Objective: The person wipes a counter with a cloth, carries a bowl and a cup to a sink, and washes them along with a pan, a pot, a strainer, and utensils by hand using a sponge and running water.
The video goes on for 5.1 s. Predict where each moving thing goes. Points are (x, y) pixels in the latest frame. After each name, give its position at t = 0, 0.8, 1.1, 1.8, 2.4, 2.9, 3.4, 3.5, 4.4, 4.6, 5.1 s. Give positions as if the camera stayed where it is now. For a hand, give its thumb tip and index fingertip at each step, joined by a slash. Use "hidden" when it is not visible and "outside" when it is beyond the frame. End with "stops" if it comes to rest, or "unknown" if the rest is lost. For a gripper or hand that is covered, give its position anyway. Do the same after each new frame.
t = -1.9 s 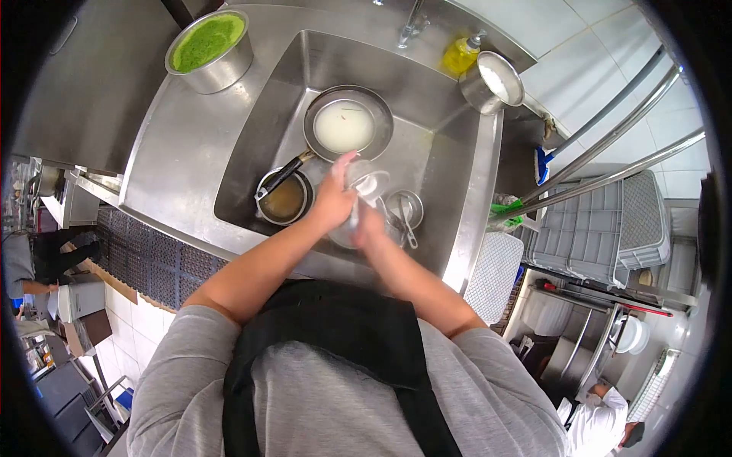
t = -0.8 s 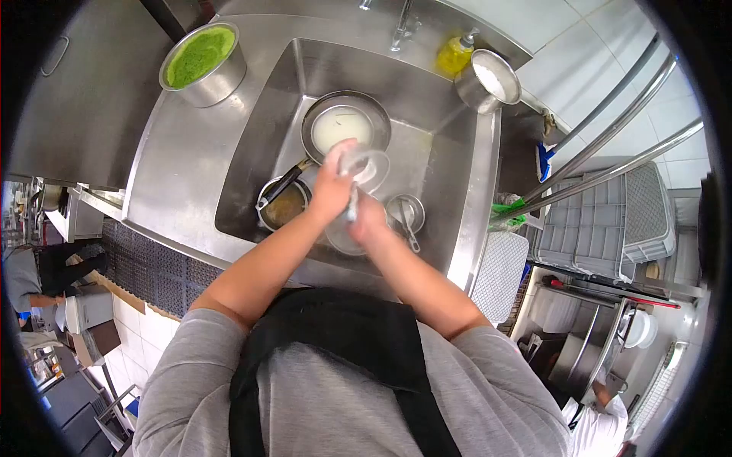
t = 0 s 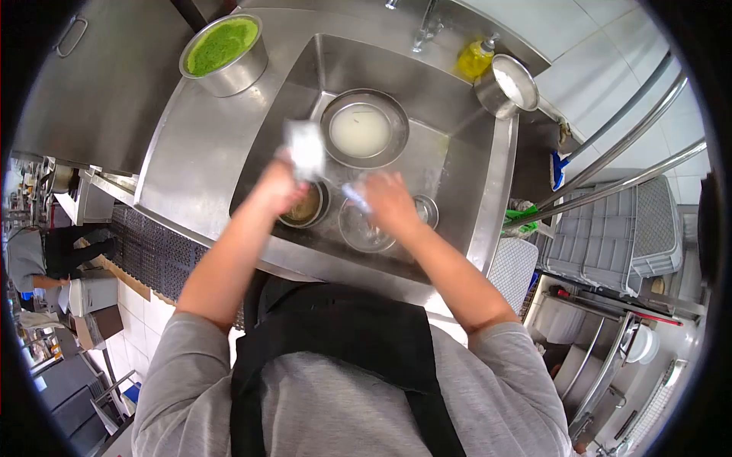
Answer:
blue-green sponge: (357, 197) (453, 234) (450, 267) (392, 202) (401, 202) (412, 174) (451, 240) (451, 260) (451, 261) (451, 262) (447, 255)
clear plastic container: (304, 150) (206, 151) stops
round white lid: hidden hidden hidden hidden (382, 206) (362, 198) (205, 145) stops
left hand: (296, 156)/(305, 162) (362, 216)/(361, 214) (366, 225)/(369, 216) (384, 193)/(395, 197) (392, 175)/(410, 183) (361, 198)/(361, 187) (209, 152)/(197, 133) (289, 163)/(291, 151) (365, 240)/(366, 238) (376, 231)/(378, 226) (369, 227)/(383, 201)
right hand: (359, 207)/(358, 185) (447, 234)/(458, 224) (430, 277)/(460, 254) (393, 216)/(399, 201) (388, 207)/(402, 194) (411, 166)/(413, 160) (476, 232)/(453, 224) (474, 253)/(455, 242) (471, 267)/(453, 246) (470, 268)/(453, 246) (461, 256)/(451, 244)

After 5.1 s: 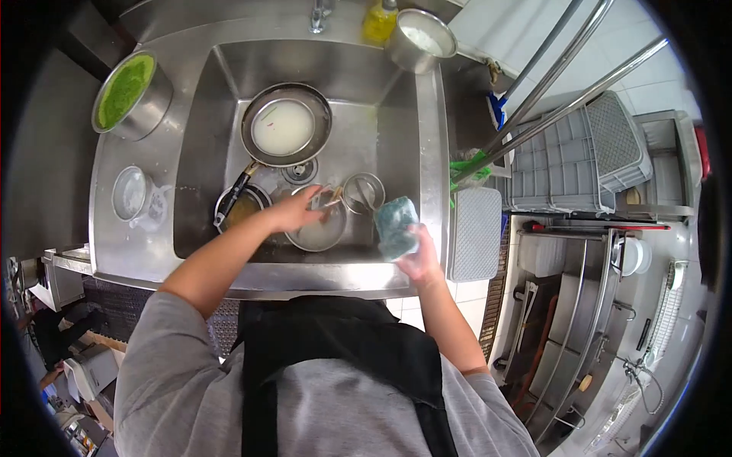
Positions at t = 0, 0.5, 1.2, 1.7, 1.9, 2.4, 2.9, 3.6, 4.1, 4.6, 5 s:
blue-green sponge: (397, 227) (319, 204) (330, 186) (376, 154) (390, 191) (406, 218) (441, 230) (406, 170) (380, 130) (338, 197) (334, 164)
metal tongs: (325, 199) (336, 184) (309, 200) (239, 195) (150, 222) (158, 237) stops
large steel pot: (316, 222) (316, 222) (316, 222) (316, 222) (316, 222) (316, 222) (325, 205) (326, 195) (364, 178) (309, 158) (303, 192)
left hand: (310, 223)/(317, 192) (296, 231)/(292, 202) (299, 214)/(300, 236) (227, 228)/(226, 265) (158, 247)/(148, 263) (283, 232)/(282, 229) (325, 238)/(318, 233) (300, 175)/(310, 173) (354, 158)/(362, 143) (285, 151)/(301, 144) (291, 191)/(299, 183)
right hand: (411, 224)/(399, 215) (307, 190)/(315, 181) (312, 180)/(314, 167) (393, 117)/(384, 125) (404, 159)/(390, 164) (419, 213)/(409, 202) (469, 226)/(422, 203) (419, 30)/(425, 23) (372, 135)/(386, 118) (346, 183)/(337, 175) (316, 154)/(325, 149)

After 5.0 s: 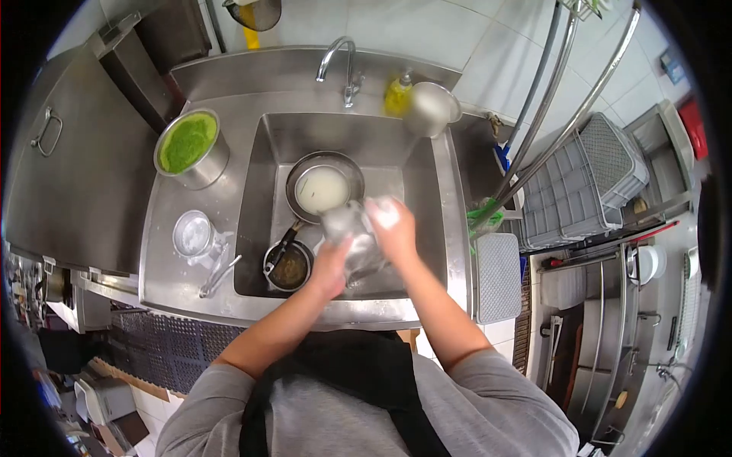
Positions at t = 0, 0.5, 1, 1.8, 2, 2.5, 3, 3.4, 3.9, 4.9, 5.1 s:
blue-green sponge: (383, 214) (369, 233) (353, 256) (322, 235) (339, 235) (377, 235) (409, 235) (432, 220) (412, 218) (369, 214) (377, 216)
large steel pot: (353, 240) (366, 235) (337, 242) (340, 266) (352, 258) (353, 258) (351, 254) (352, 253) (367, 269) stops
left hand: (348, 237)/(352, 231) (318, 219)/(333, 218) (309, 246)/(320, 232) (312, 240)/(331, 228) (312, 241)/(330, 218) (318, 245)/(332, 221) (319, 245)/(326, 220) (328, 244)/(333, 229) (333, 242)/(331, 240) (358, 233)/(362, 226) (368, 246)/(370, 237)
right hand: (371, 207)/(375, 204) (381, 220)/(369, 212) (340, 284)/(345, 255) (337, 260)/(328, 259) (333, 284)/(329, 276) (355, 265)/(356, 256) (413, 223)/(408, 219) (439, 207)/(434, 207) (436, 113)/(437, 109) (365, 228)/(359, 205) (368, 223)/(370, 206)

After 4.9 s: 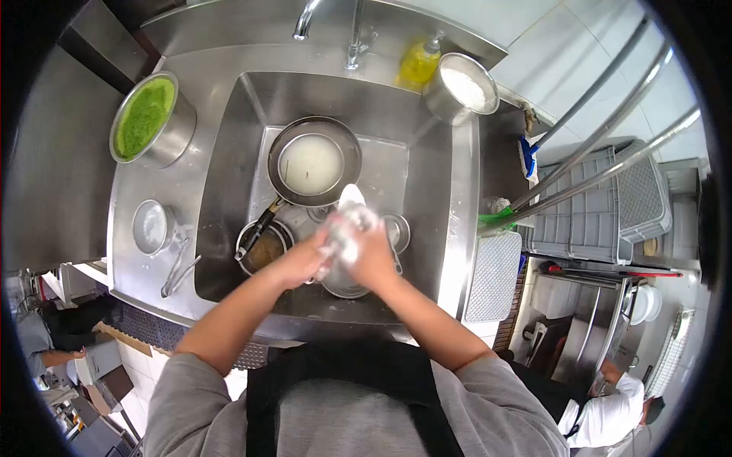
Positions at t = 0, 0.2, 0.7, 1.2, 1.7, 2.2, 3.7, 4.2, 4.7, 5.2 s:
blue-green sponge: (352, 228) (363, 234) (373, 219) (353, 253) (394, 220) (346, 268) (406, 293) (409, 291) (407, 281) (418, 223)
white rice paddle: (347, 211) (348, 235) (356, 252) (363, 230) (360, 241) (325, 240) (349, 259) stops
wooden chopsticks: hidden hidden hidden hidden hidden hidden hidden hidden (348, 202) (367, 235)
left hand: (336, 250)/(343, 239) (344, 275)/(349, 259) (346, 286)/(339, 288) (346, 295)/(352, 282) (351, 289)/(356, 296) (328, 229)/(339, 234) (353, 215)/(351, 211) (353, 220)/(351, 218) (330, 213)/(323, 211) (361, 270)/(357, 258)
right hand: (346, 246)/(341, 217) (350, 241)/(355, 220) (360, 217)/(363, 217) (353, 255)/(351, 236) (374, 189)/(376, 203) (332, 251)/(320, 250) (411, 283)/(403, 275) (420, 276)/(408, 273) (426, 266)/(407, 261) (422, 197)/(412, 196)

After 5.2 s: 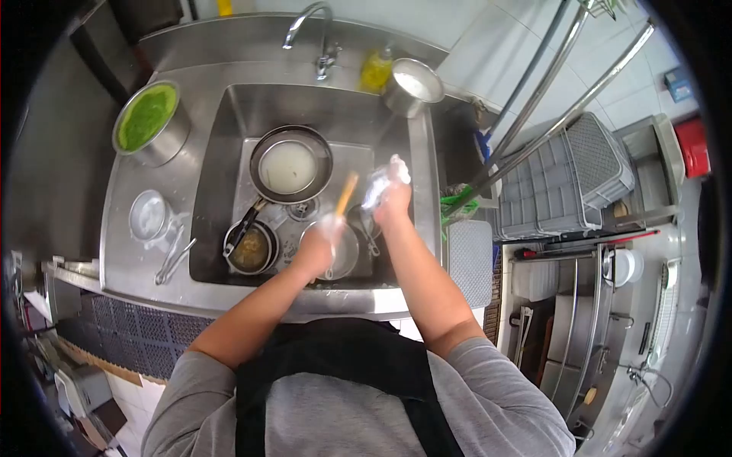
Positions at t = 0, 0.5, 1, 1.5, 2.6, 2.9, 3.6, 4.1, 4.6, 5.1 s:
blue-green sponge: (385, 184) (378, 237) (405, 264) (450, 111) (394, 150) (315, 198) (259, 172) (428, 246) (433, 238) (407, 81)
metal tongs: hidden hidden hidden hidden (358, 198) (327, 216) (190, 247) (172, 250) stops
wooden chopsticks: (344, 198) (302, 244) hidden hidden hidden hidden (317, 252) (317, 252) (317, 252) hidden
white rice paddle: (368, 232) (368, 232) (368, 232) (368, 232) (368, 232) (368, 232) (368, 232) (368, 232) (364, 222) (354, 188)
left hand: (343, 226)/(338, 221) (313, 240)/(312, 245) (372, 231)/(369, 231) (359, 226)/(358, 223) (347, 218)/(349, 242) (304, 219)/(321, 255) (175, 272)/(183, 296) (213, 247)/(205, 238) (366, 240)/(363, 235) (344, 218)/(341, 208)
right hand: (386, 162)/(378, 163) (373, 234)/(373, 230) (407, 263)/(407, 249) (442, 105)/(446, 99) (388, 134)/(382, 133) (308, 186)/(303, 182) (260, 132)/(259, 146) (454, 230)/(432, 227) (442, 230)/(424, 225) (410, 87)/(413, 84)

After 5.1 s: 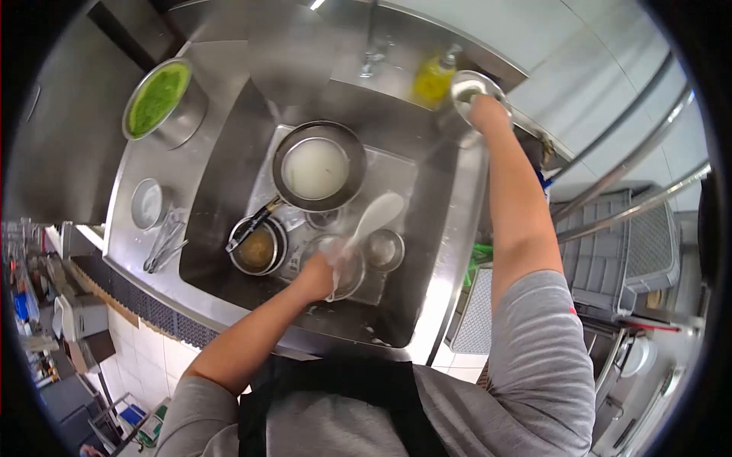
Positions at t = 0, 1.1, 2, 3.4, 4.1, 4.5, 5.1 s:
blue-green sponge: (470, 101) (383, 227) (325, 268) (410, 338) (424, 221) (395, 231) (334, 250)
white rice paddle: (371, 224) (313, 260) (302, 247) hidden hidden hidden hidden
small steel pot: (383, 250) (383, 250) (383, 250) (383, 250) (397, 223) (314, 267) (329, 248)
left hand: (347, 259)/(349, 244) (288, 291)/(304, 289) (309, 263)/(317, 235) (357, 270)/(356, 265) (383, 211)/(389, 206) (288, 263)/(303, 246) (323, 276)/(334, 257)
right hand: (472, 109)/(477, 106) (377, 211)/(377, 180) (320, 243)/(316, 237) (427, 318)/(405, 312) (420, 236)/(416, 208) (476, 104)/(485, 108) (323, 263)/(324, 241)

